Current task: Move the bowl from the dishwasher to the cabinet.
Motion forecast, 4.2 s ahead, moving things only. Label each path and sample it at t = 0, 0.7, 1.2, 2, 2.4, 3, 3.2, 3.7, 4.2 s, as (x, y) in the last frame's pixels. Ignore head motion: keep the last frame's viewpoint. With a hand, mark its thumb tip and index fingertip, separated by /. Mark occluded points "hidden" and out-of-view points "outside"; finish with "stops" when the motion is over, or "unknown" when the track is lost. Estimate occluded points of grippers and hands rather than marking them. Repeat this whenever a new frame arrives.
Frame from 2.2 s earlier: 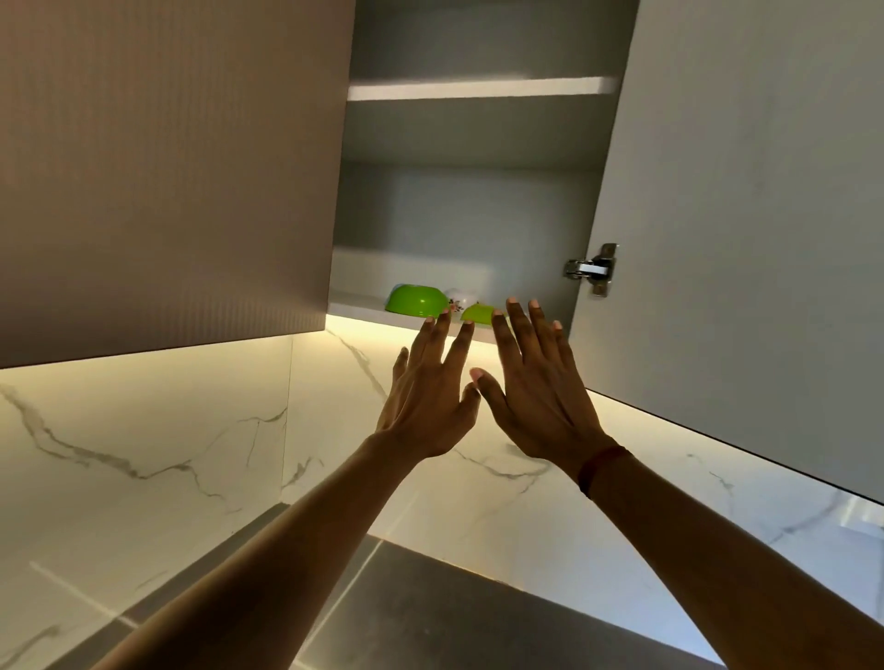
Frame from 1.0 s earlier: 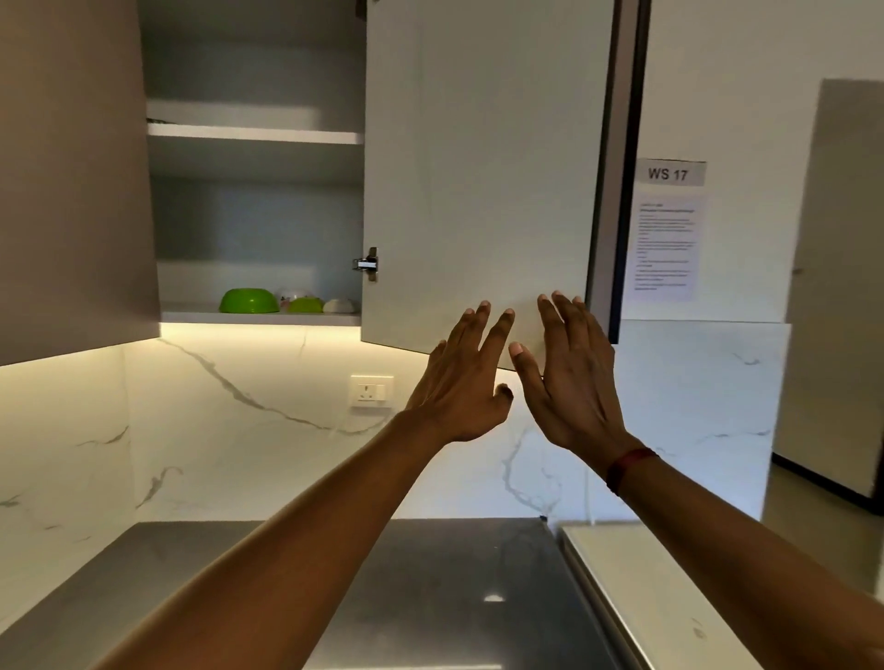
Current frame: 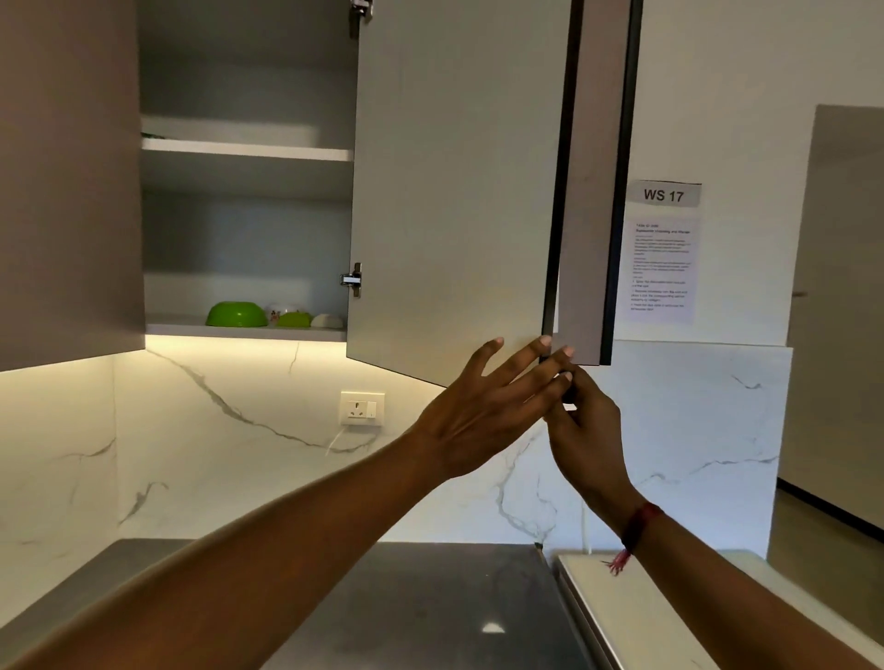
tall ribbed wall-cabinet door: (456, 173) (360, 169) (230, 156) (221, 182) (252, 208) (271, 226) (267, 232) (260, 252) (260, 252)
left hand: (511, 405)/(556, 367) (365, 423)/(398, 374) (176, 413)/(205, 363) (91, 380)/(123, 325) (119, 368)/(147, 322) (167, 353)/(180, 320) (173, 358)/(182, 322) (263, 405)/(255, 358) (364, 522)/(357, 462)
right hand: (546, 385)/(541, 361) (387, 412)/(384, 357) (200, 437)/(238, 356) (214, 383)/(203, 338) (247, 354)/(214, 334) (250, 347)/(234, 331) (244, 354)/(233, 331) (274, 396)/(268, 356) (390, 532)/(394, 467)

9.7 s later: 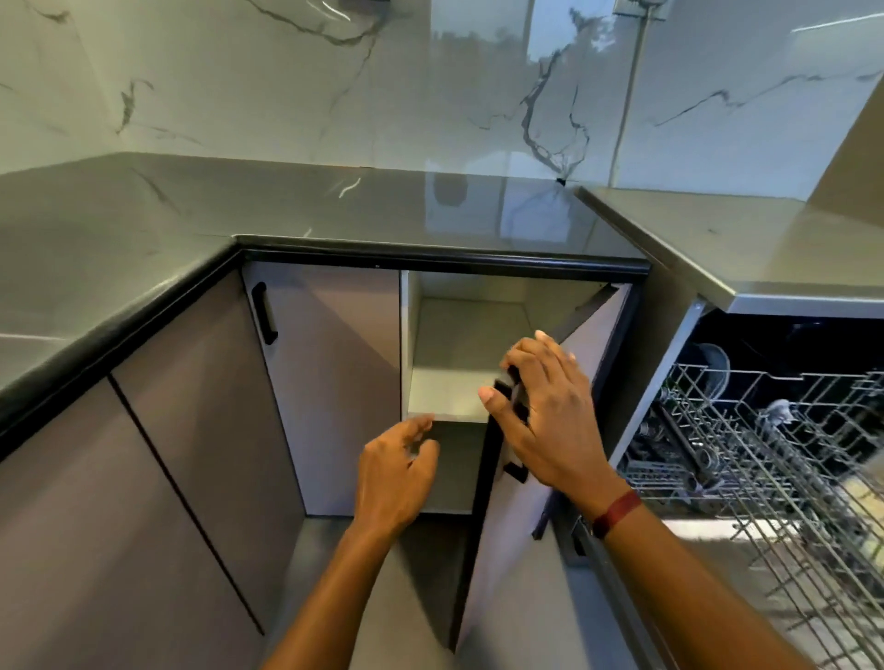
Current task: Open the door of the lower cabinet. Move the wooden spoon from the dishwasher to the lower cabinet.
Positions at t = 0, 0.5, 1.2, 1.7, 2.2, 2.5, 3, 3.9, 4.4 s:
base-cabinet door with black handle: (525, 490) (602, 472) (665, 452) (669, 460) (662, 434) stops
left hand: (427, 437)/(432, 413) (500, 463)/(491, 409) (588, 490)/(586, 443) (620, 493)/(631, 446) (871, 639)/outside outside outside outside outside
right hand: (488, 388)/(502, 366) (642, 440)/(642, 418) (778, 452)/(769, 426) (779, 465)/(799, 415) outside outside outside outside outside

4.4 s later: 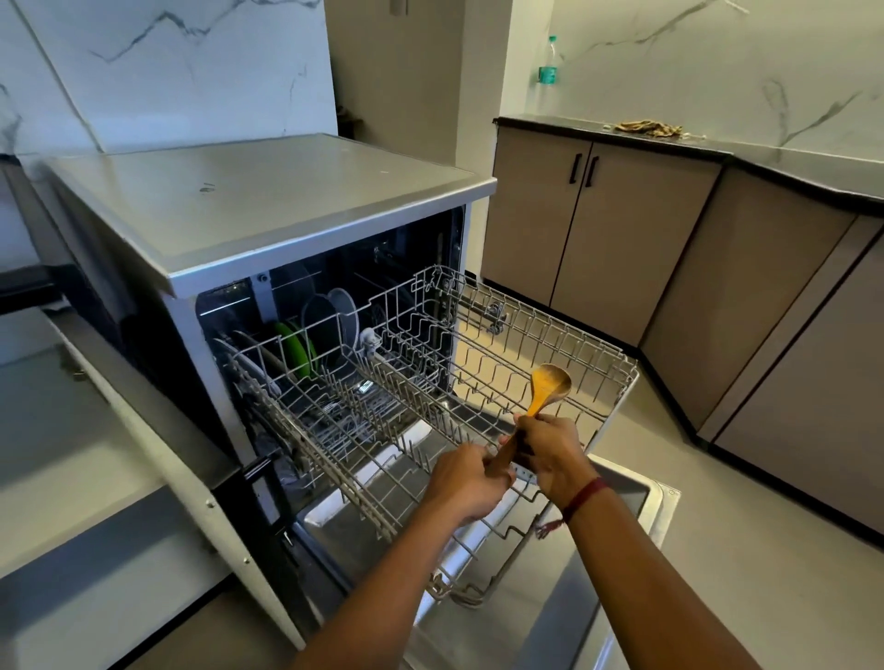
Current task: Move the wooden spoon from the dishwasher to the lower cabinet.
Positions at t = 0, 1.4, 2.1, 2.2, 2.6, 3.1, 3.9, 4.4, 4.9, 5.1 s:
wooden spoon: (522, 428) outside outside outside outside outside outside outside stops
left hand: (513, 469)/(503, 473) outside outside outside outside outside outside outside outside outside
right hand: (518, 420)/(514, 425) outside outside outside outside outside outside outside outside outside

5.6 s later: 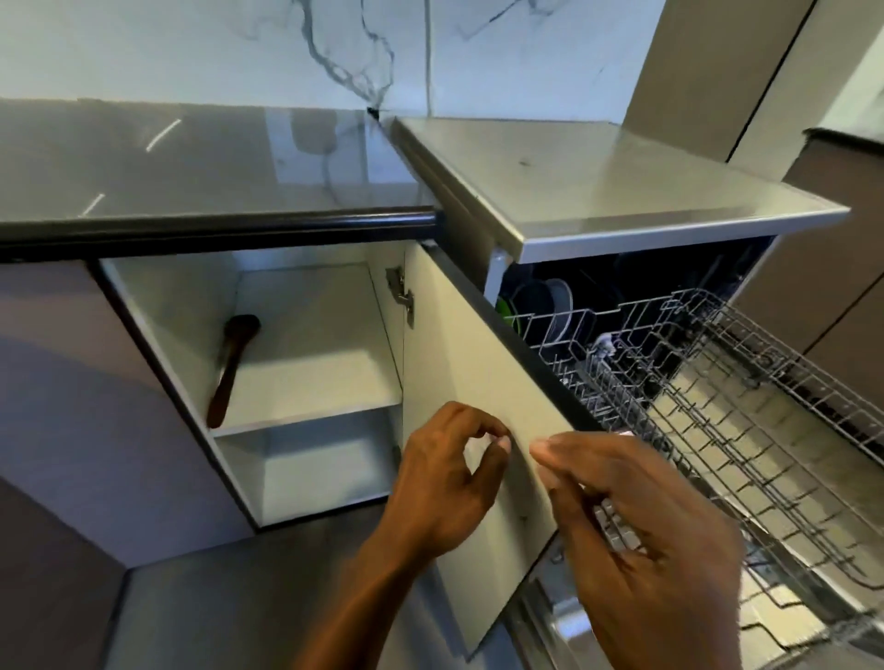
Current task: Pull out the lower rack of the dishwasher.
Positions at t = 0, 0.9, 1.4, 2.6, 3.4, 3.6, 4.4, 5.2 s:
shallow upper wire dishwasher rack: (718, 428) (718, 428) (718, 428) (718, 428) (693, 454) (676, 425) (618, 356) (608, 336)
left hand: (506, 441)/(507, 432) (575, 517)/(573, 436) outside/(760, 645) outside/(817, 609) (675, 587)/(720, 509) (645, 541)/(686, 464) (558, 425)/(599, 360) (548, 394)/(580, 334)
right hand: (549, 468)/(542, 443) (624, 446)/(622, 422) (730, 604)/(730, 591) (816, 605)/(827, 561) (735, 542)/(761, 475) (724, 510)/(721, 438) (645, 409)/(622, 351) (621, 384)/(602, 329)

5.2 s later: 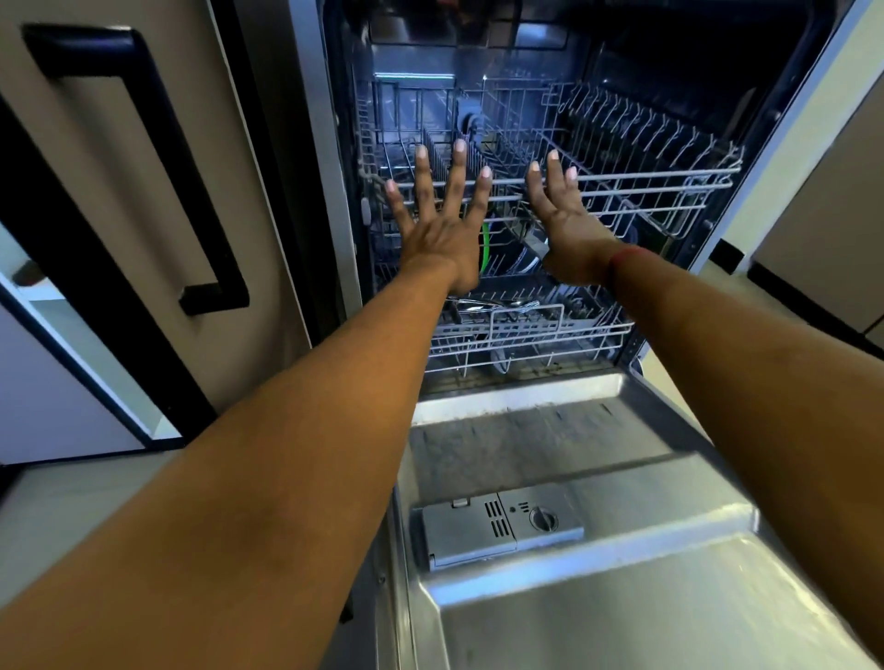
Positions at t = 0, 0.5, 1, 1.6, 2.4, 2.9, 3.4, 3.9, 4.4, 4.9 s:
lower wire dishwasher rack with plates: (511, 311) (511, 311) (498, 306) (503, 313) (519, 375) (538, 433) (543, 515) (558, 573) (563, 598) (564, 589)
left hand: (444, 262)/(484, 159) (483, 387)/(486, 312) (484, 376)/(464, 326) (476, 413)/(457, 354) (509, 509)/(489, 424) (551, 642)/(522, 512) outside/(549, 652) outside outside outside
right hand: (563, 260)/(532, 166) (558, 348)/(536, 284) (532, 343)/(507, 291) (539, 369)/(508, 319) (587, 438)/(550, 373) (653, 533)/(602, 439) outside/(648, 567) outside outside outside

